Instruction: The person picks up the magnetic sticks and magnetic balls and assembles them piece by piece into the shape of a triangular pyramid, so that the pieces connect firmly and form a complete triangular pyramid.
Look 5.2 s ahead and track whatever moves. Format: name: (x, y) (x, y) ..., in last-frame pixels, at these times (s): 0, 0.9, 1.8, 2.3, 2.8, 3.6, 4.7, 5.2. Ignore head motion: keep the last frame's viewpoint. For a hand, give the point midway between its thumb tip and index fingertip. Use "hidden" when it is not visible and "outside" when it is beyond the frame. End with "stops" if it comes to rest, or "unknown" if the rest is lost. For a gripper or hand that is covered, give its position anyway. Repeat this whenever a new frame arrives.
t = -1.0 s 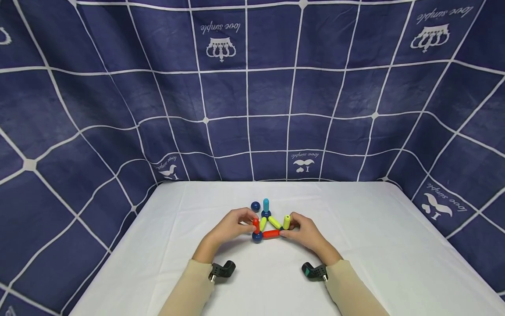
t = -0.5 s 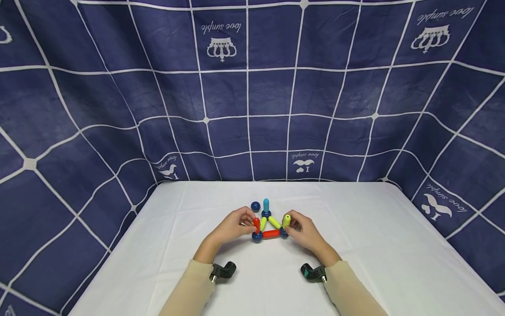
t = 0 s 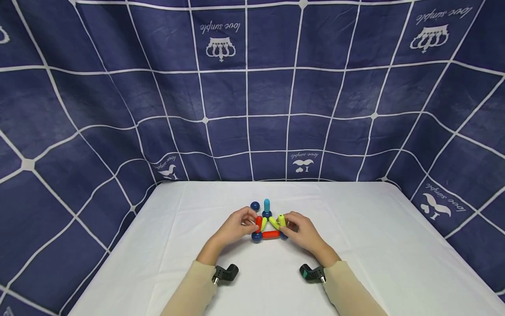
right hand: (276, 227) (273, 228) (275, 218) (269, 200) (266, 204) (266, 209) (279, 229) (279, 229)

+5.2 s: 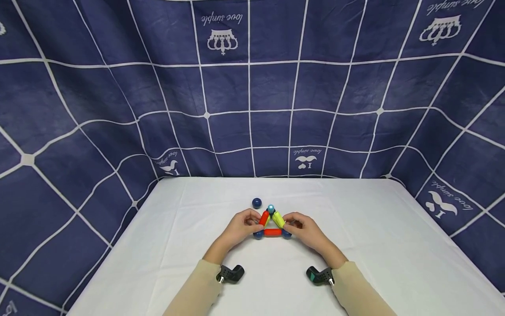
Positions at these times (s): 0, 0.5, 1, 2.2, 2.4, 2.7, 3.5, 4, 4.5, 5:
dark blue magnetic ball: (256, 203) (256, 203) (256, 203) (257, 200) (259, 199) (266, 201) (270, 206) (271, 208) stops
left hand: (260, 226) (254, 216) (251, 202) (254, 201) (257, 200) (263, 201) (266, 207) (268, 209) stops

